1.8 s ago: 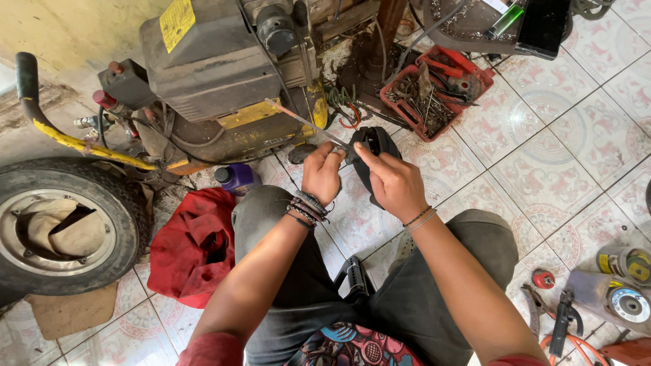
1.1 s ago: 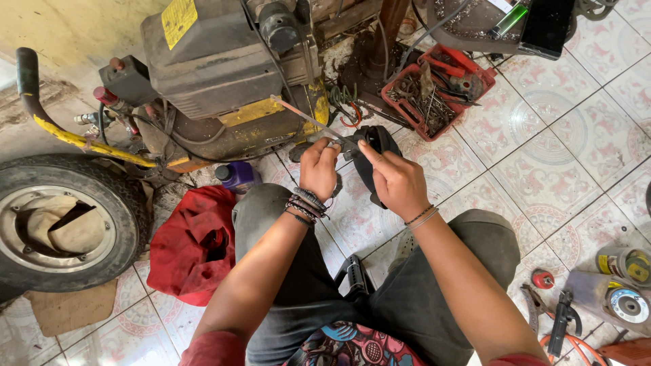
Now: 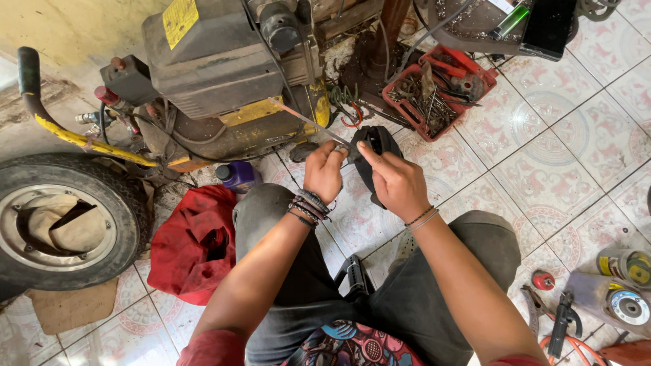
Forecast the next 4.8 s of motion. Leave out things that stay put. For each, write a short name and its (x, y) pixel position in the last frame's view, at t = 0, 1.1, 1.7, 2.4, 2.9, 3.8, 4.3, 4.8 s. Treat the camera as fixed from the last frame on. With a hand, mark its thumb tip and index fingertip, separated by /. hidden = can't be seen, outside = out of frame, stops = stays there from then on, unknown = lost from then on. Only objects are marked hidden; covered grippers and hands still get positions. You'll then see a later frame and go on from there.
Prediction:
long thin metal file with reddish tip: (320, 127) (318, 127) (320, 129) (316, 126) (322, 130) (332, 128) (330, 134) (337, 139)
small dark flat metal part: (352, 150) (351, 152) (349, 148) (352, 156) (346, 146) (350, 139) (349, 142) (341, 136)
left hand: (341, 150)/(344, 160) (340, 151)/(340, 162) (335, 149)/(337, 159) (342, 154)/(345, 162) (332, 148)/(334, 159) (334, 147)/(342, 147) (328, 146)/(333, 151) (318, 140)/(324, 143)
right hand: (380, 166)/(358, 145) (378, 165)/(355, 143) (379, 167)/(357, 145) (374, 165)/(353, 145) (380, 167)/(357, 147) (383, 163)/(371, 146) (392, 179)/(366, 159) (402, 185)/(371, 163)

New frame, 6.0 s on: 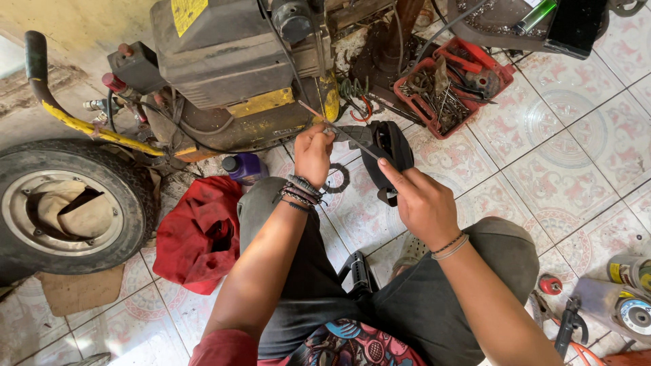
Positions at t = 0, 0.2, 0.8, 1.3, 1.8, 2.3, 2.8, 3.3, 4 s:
long thin metal file with reddish tip: (345, 134) (339, 132) (341, 130) (337, 124) (334, 123) (336, 125) (335, 123) stops
small dark flat metal part: (352, 133) (356, 140) (357, 138) (363, 145) (363, 147) (359, 142) (359, 142) (365, 149) (366, 150)
left hand: (329, 135)/(329, 144) (336, 139)/(336, 149) (338, 137)/(339, 149) (345, 144)/(348, 152) (346, 144)/(345, 155) (341, 141)/(340, 153) (342, 142)/(340, 154) (351, 146)/(349, 158) (353, 146)/(352, 160)
right hand: (410, 184)/(379, 161) (403, 181)/(371, 159) (403, 181)/(373, 156) (399, 178)/(368, 152) (395, 176)/(365, 150) stops

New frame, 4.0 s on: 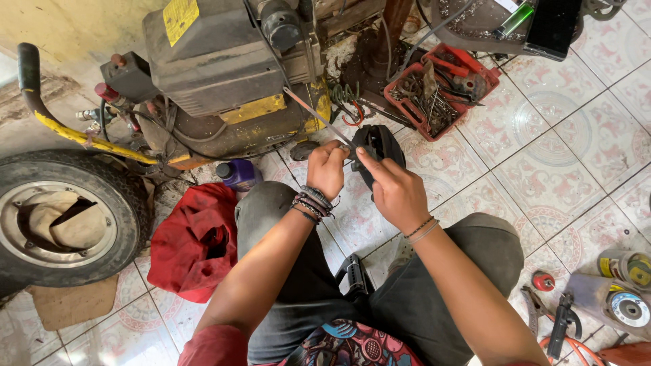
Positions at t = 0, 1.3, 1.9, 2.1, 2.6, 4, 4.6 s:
small dark flat metal part: (357, 153) (350, 142) (351, 140) (350, 140) (350, 143) (348, 143) (356, 155)
left hand: (344, 149)/(343, 162) (329, 141)/(334, 151) (334, 142)/(343, 142) (333, 143)/(340, 145) (335, 144)/(339, 149) (330, 144)/(332, 154) (341, 151)/(345, 159)

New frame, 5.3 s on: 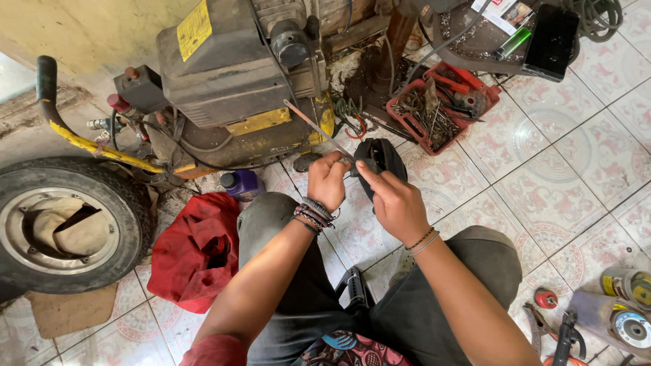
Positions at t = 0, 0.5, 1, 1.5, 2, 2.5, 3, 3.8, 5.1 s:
left hand: (343, 163)/(348, 169) (343, 162)/(345, 171) (331, 157)/(334, 166) (339, 161)/(340, 170) (344, 163)/(348, 171) (338, 160)/(339, 171) (334, 158)/(336, 167) (332, 157)/(332, 169) (338, 159)/(338, 170)

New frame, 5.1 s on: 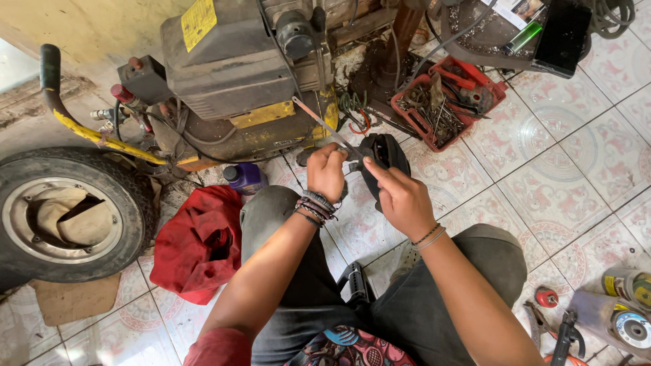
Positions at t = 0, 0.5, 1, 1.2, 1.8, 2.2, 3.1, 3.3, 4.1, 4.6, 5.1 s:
left hand: (342, 153)/(341, 164) (347, 158)/(349, 167) (345, 155)/(346, 164) (344, 155)/(346, 164) (343, 155)/(344, 164) (341, 155)/(343, 163) (338, 153)/(340, 160) (349, 158)/(351, 164) (353, 161)/(354, 169) (347, 156)/(347, 165) (339, 152)/(337, 164)

